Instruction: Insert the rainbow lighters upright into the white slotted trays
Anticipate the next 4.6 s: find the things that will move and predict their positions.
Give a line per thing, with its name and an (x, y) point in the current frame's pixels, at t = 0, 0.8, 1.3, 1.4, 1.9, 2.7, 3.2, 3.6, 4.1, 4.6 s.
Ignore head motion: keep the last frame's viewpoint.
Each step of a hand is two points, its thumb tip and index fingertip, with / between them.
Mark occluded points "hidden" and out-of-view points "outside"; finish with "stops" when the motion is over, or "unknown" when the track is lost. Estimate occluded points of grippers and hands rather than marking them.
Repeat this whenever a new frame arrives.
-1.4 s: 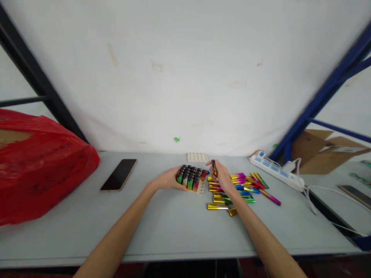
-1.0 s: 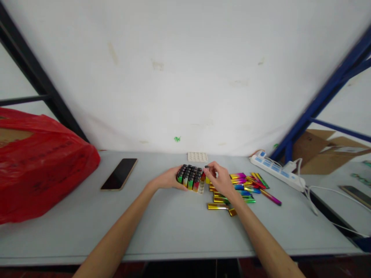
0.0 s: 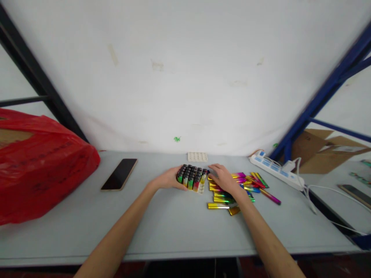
blue and gold lighter: (209, 171) (210, 166) (216, 165) (217, 166) (213, 172) (215, 168) (205, 178) stops
right hand: (209, 172)/(207, 168) (213, 165)/(211, 167) (218, 158)/(215, 161) (217, 159)/(214, 160) (211, 162)/(214, 176) (215, 159)/(207, 166) (204, 170)/(206, 172) (202, 175)/(206, 175) (201, 178)/(206, 177) (215, 166)/(214, 165)

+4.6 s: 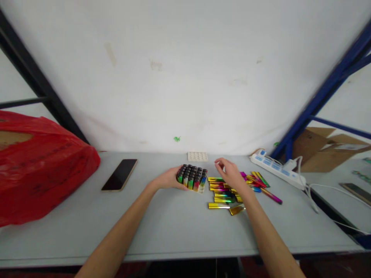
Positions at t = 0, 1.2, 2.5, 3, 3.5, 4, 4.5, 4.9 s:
green and gold lighter: hidden (218, 163) (212, 170) (204, 182) stops
red and gold lighter: hidden hidden hidden hidden (216, 183) (218, 184) (214, 176) (212, 175)
right hand: (215, 166)/(214, 165) (218, 158)/(218, 162) (207, 166)/(207, 174) (202, 178)/(203, 176) (212, 169)/(211, 171) (220, 185)/(220, 183) (212, 177)/(213, 178) (215, 175)/(216, 173)

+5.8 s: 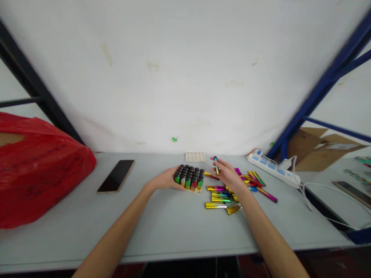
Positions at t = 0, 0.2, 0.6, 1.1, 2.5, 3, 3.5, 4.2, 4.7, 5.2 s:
white slotted tray filled with lighters: (188, 180) (189, 180) (189, 180) (188, 180) (189, 180) (189, 180) (188, 180) (189, 165) (193, 159) (193, 159)
white slotted tray: (195, 157) (195, 157) (195, 157) (195, 157) (195, 157) (195, 157) (199, 164) (209, 153) (192, 175) (191, 178)
blue and gold lighter: (216, 164) (216, 165) (214, 170) (211, 167) (199, 186) (199, 186) (199, 187) (199, 166) (202, 160) (202, 160)
left hand: (186, 191)/(189, 171) (186, 191)/(189, 171) (186, 191)/(189, 171) (186, 191)/(189, 171) (186, 191)/(189, 171) (186, 191)/(189, 171) (186, 192)/(189, 172) (185, 173)/(178, 157) (187, 165)/(182, 152) (182, 181)/(182, 167)
right hand: (213, 161)/(212, 160) (211, 161)/(213, 165) (206, 167)/(213, 176) (207, 164)/(206, 169) (208, 167)/(204, 163) (205, 174)/(200, 163) (206, 170)/(205, 164) (216, 159)/(214, 158) (200, 181)/(198, 180) (216, 178)/(216, 174)

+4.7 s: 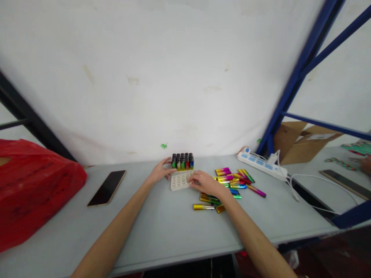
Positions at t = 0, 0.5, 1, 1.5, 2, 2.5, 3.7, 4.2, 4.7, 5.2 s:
white slotted tray: (183, 180) (182, 182) (185, 184) (186, 184) (186, 183) (185, 183) (185, 187) (188, 186) stops
red and gold lighter: (204, 179) (208, 179) (200, 173) (198, 170) (198, 172) (194, 172) (178, 177) stops
magenta and gold lighter: hidden hidden hidden hidden hidden hidden (221, 170) (221, 171) (216, 163) (196, 174)
left hand: (178, 170)/(173, 158) (173, 187)/(174, 173) (178, 195)/(177, 180) (178, 193)/(179, 180) (178, 193)/(179, 181) (179, 195)/(177, 180) (180, 198)/(180, 183) stops
right hand: (190, 185)/(188, 184) (207, 180)/(207, 176) (201, 175)/(199, 174) (196, 165)/(199, 172) (191, 168)/(198, 179) (189, 170)/(191, 177) (180, 178)/(181, 177) (225, 178)/(220, 175) (215, 165)/(214, 168) (192, 168)/(197, 177)

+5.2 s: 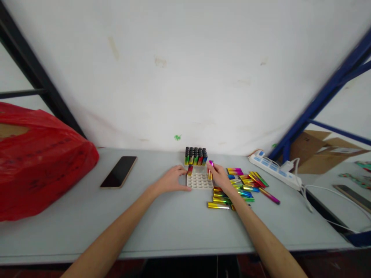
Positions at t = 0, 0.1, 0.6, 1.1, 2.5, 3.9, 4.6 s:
magenta and gold lighter: (210, 170) (210, 168) (207, 171) (205, 169) (192, 171) stops
blue and gold lighter: hidden hidden hidden hidden hidden (217, 166) (208, 167)
right hand: (207, 163)/(209, 173) (206, 163)/(205, 172) (206, 161)/(208, 176) (205, 161)/(198, 170) (190, 171)/(194, 171) (213, 165)/(211, 163) (206, 162)/(206, 171)

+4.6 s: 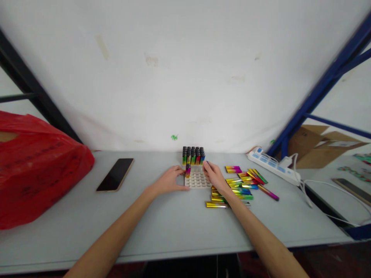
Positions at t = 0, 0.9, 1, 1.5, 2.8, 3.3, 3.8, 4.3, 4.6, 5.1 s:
blue and gold lighter: (206, 167) (208, 169) (208, 169) (199, 171) (188, 174) stops
magenta and gold lighter: (233, 168) (233, 168) (233, 168) (233, 168) (225, 168) (219, 172) (215, 165) (211, 167) (208, 165) (205, 172)
magenta and gold lighter: (234, 171) (234, 171) (234, 171) (234, 171) (225, 171) (218, 175) (220, 178) stops
right hand: (203, 162)/(204, 171) (202, 167)/(205, 175) (201, 165)/(205, 174) (193, 171)/(196, 177) (223, 171)/(223, 167) (216, 175)/(215, 171) (215, 164)/(214, 167) (207, 161)/(208, 168) (203, 162)/(204, 169) (204, 162)/(206, 178)

